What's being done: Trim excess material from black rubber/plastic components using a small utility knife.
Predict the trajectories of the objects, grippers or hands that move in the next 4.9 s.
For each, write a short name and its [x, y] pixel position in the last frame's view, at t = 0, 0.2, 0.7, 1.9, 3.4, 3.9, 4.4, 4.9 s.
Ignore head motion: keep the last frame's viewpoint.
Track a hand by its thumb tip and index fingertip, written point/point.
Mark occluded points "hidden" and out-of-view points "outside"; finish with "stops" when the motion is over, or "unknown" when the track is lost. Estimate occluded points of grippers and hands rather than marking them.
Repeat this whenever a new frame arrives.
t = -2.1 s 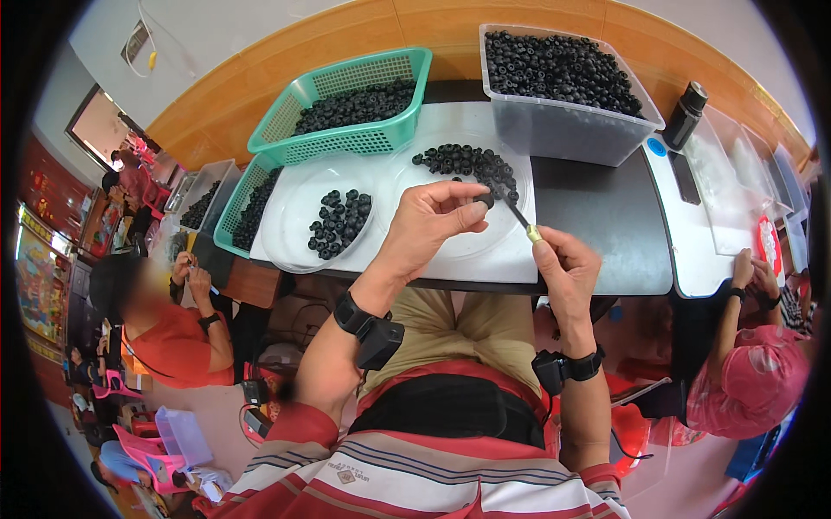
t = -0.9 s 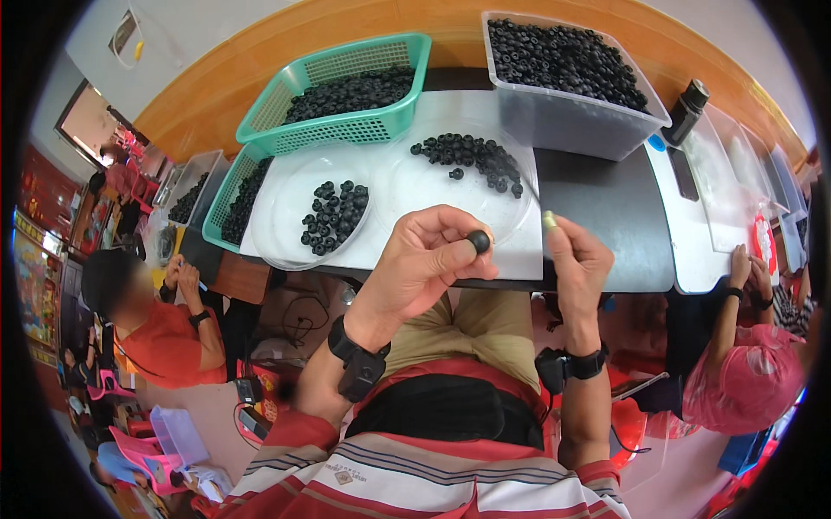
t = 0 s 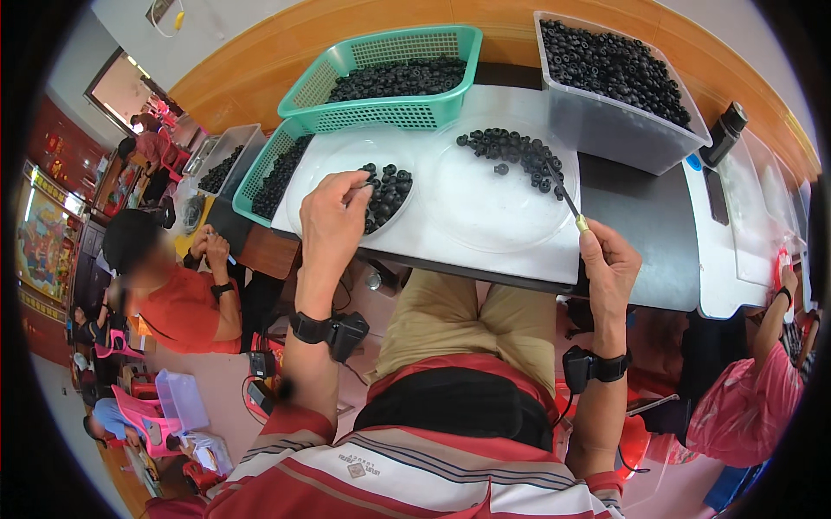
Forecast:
small utility knife with yellow handle: [579, 219] [580, 220] [577, 220] [565, 202] [552, 243] [556, 242] [563, 253] [584, 225]
small black rubber cap: hidden hidden hidden [547, 219] [524, 208] [523, 221] [531, 216] [535, 227]
left hand: [366, 190]/[362, 177] [439, 198]/[438, 182] [498, 178]/[503, 165] [537, 226]/[551, 211] [506, 211]/[524, 205] [508, 214]/[526, 211] [515, 214]/[533, 212] [521, 223]/[539, 223]
right hand: [584, 234]/[583, 224] [585, 233]/[584, 224] [582, 235]/[580, 223] [554, 226]/[566, 201] [550, 263]/[561, 240] [555, 261]/[564, 241] [565, 272]/[574, 248] [586, 242]/[587, 227]

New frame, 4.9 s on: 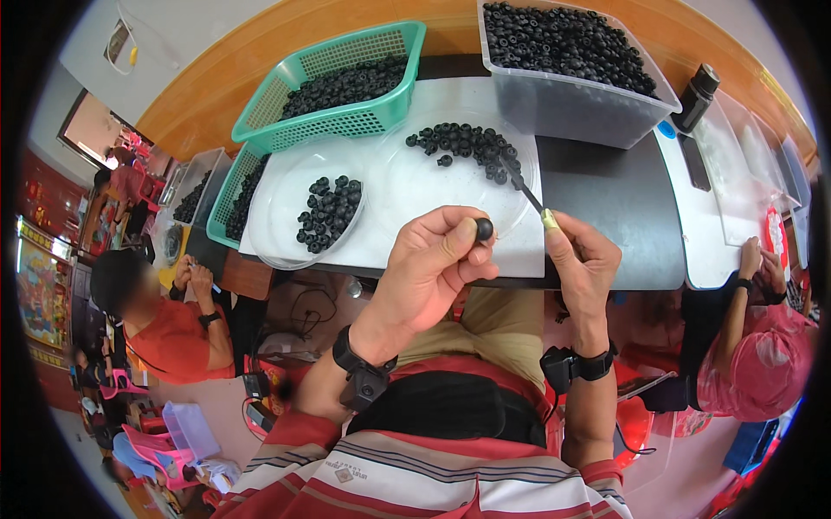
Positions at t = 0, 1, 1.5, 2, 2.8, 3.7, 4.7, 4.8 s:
small utility knife with yellow handle: [545, 215] [548, 212] [546, 213] [549, 213] [551, 212] [551, 214] [517, 233] [505, 246]
small black rubber cap: [444, 161] [444, 161] [444, 161] [444, 161] [444, 161] [472, 173] [487, 232] [468, 222]
left hand: [466, 226]/[488, 222] [324, 209]/[317, 195] [331, 233]/[321, 224] [359, 242]/[338, 221] [398, 194]/[385, 177] [462, 181]/[463, 168] [478, 236]/[491, 223] [456, 224]/[471, 211]
right hand: [548, 233]/[550, 216] [553, 229]/[552, 214] [552, 229]/[550, 215] [556, 227]/[552, 216] [558, 228]/[556, 215] [556, 232]/[556, 217] [511, 258]/[512, 236] [510, 266]/[511, 244]

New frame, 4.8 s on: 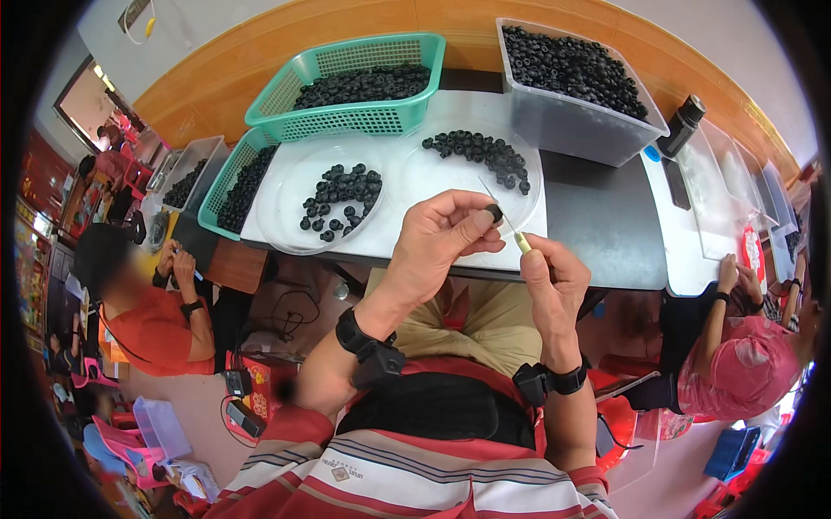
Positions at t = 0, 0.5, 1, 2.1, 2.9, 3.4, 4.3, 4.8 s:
small utility knife with yellow handle: [519, 239] [515, 245] [545, 223] [550, 217] [552, 217] [551, 216] [526, 227] [534, 222]
small black rubber cap: [493, 213] [486, 216] [477, 223] hidden hidden hidden hidden hidden
left hand: [482, 215]/[493, 205] [474, 216]/[484, 210] [462, 225]/[474, 213] [405, 201]/[398, 187] [507, 198]/[508, 188] [501, 208]/[506, 196] [482, 186]/[493, 183] [482, 203]/[496, 196]
right hand: [525, 256]/[523, 239] [516, 265]/[523, 244] [547, 239]/[548, 225] [555, 230]/[551, 220] [557, 231]/[552, 221] [557, 231]/[552, 221] [530, 244]/[534, 228] [539, 237]/[545, 220]

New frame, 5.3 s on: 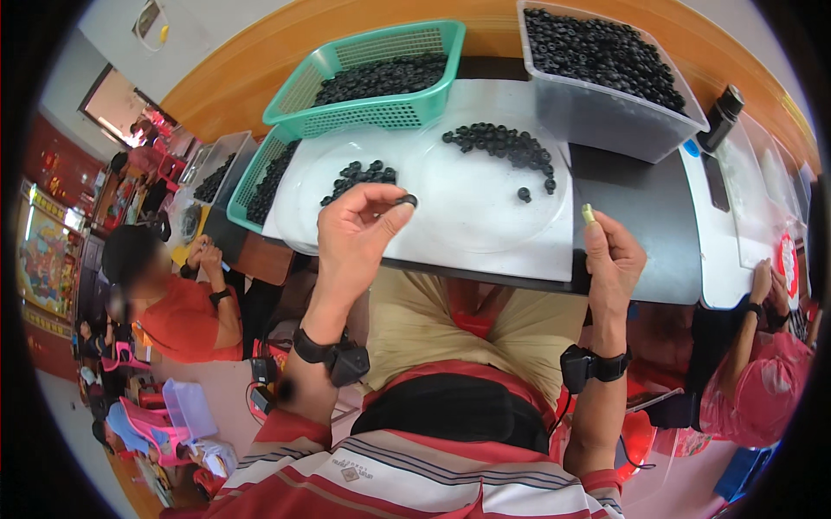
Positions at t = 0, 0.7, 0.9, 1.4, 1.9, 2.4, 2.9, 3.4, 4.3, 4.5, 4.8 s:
small utility knife with yellow handle: [586, 210] [588, 211] [584, 211] [586, 213] [578, 214] [567, 212] [545, 237] [544, 240] [578, 215] [579, 214] [593, 212]
small black rubber cap: [523, 195] [523, 195] [523, 195] [536, 198] [540, 209] [546, 232] [524, 207] [514, 215] hidden hidden hidden
left hand: [408, 209]/[404, 194] [494, 213]/[495, 195] [523, 210]/[528, 193] [536, 207]/[536, 200] [533, 197]/[540, 196] [534, 225]/[543, 220] [507, 207]/[517, 202] [500, 211]/[510, 207] [349, 190]/[344, 180] [392, 196]/[387, 182] [526, 207]/[528, 191]
right hand: [590, 226]/[587, 214] [592, 225]/[588, 215] [589, 227]/[586, 215] [590, 227]/[587, 217] [567, 236]/[577, 214] [559, 232]/[562, 210] [550, 256]/[553, 238] [544, 259]/[553, 237] [581, 231]/[580, 220] [584, 230]/[582, 220] [599, 228]/[594, 220]

